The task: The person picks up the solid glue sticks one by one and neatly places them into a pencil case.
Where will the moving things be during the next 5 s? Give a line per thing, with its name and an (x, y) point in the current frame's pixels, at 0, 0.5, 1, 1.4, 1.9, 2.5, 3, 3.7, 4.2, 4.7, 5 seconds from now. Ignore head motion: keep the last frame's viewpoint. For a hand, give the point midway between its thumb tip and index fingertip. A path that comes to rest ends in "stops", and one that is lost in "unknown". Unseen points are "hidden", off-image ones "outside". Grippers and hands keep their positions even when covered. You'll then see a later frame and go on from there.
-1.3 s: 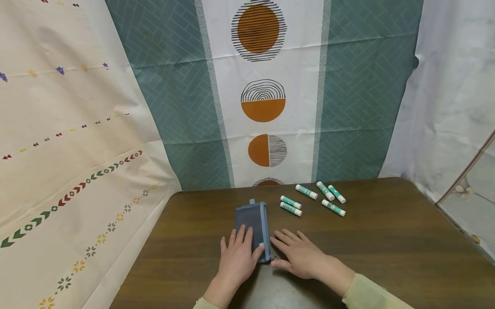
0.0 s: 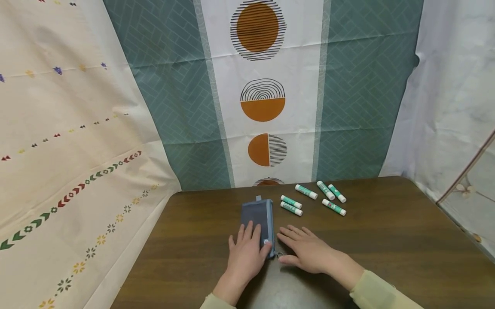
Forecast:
green and white glue stick: (291, 209) (291, 209) (291, 209) (291, 209) (291, 209) (289, 210) (291, 211) (290, 214) (288, 214) (280, 219) (276, 222)
right hand: (277, 248) (292, 227) (296, 218) (297, 216) (299, 217) (298, 217) (299, 216) (300, 220) (298, 220) (289, 224) (286, 226)

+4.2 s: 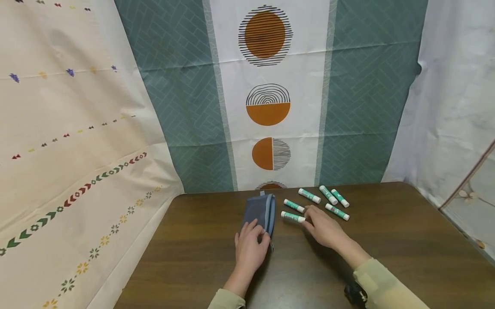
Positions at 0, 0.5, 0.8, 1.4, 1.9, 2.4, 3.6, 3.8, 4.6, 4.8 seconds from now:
green and white glue stick: (292, 217) (284, 222) (280, 225) (276, 225) (270, 229) (267, 229) hidden hidden hidden hidden
right hand: (301, 224) (293, 228) (290, 229) (285, 229) (277, 230) (272, 230) (269, 232) (269, 232) (274, 225) (279, 221)

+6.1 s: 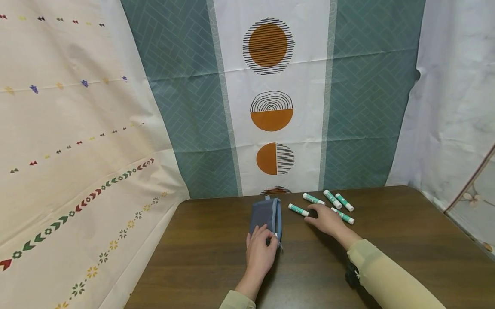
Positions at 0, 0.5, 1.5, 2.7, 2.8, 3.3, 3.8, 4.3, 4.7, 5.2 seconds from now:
green and white glue stick: (299, 210) (299, 210) (298, 210) (299, 212) (299, 211) (295, 212) (288, 217) (281, 223) (276, 229) (271, 230)
right hand: (304, 214) (304, 215) (305, 218) (306, 217) (306, 217) (302, 217) (297, 221) (289, 227) (283, 229) (279, 232)

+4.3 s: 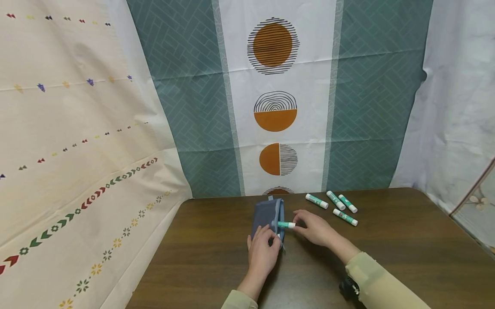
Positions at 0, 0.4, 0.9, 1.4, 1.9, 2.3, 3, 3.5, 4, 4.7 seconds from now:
green and white glue stick: (284, 224) (279, 229) (274, 231) (272, 231) (271, 231) hidden hidden hidden hidden hidden
right hand: (292, 227) (286, 230) (282, 232) (278, 231) (276, 231) (276, 231) (276, 234) (278, 229) (287, 224) (301, 216)

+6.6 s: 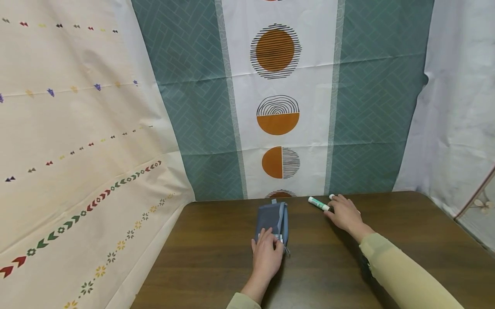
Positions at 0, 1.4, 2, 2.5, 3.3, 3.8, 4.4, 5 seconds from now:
green and white glue stick: (319, 203) (316, 205) (308, 204) (303, 213) (292, 225) (284, 227) (280, 229) (273, 230)
right hand: (325, 210) (323, 211) (317, 211) (311, 218) (300, 228) (291, 230) (287, 231) (280, 232)

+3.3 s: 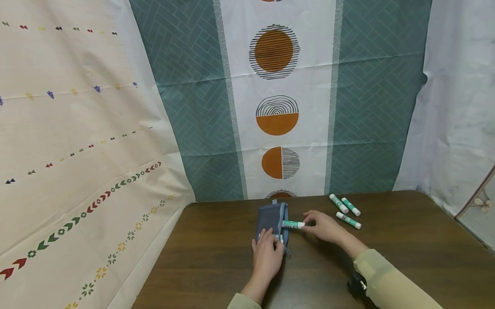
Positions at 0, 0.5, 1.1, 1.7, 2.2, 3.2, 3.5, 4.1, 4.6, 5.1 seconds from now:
green and white glue stick: (292, 225) (284, 228) (280, 229) (273, 231) stops
right hand: (300, 228) (292, 230) (287, 231) (281, 233) (279, 232) (280, 230) (282, 227) (304, 219) (323, 213) (345, 213)

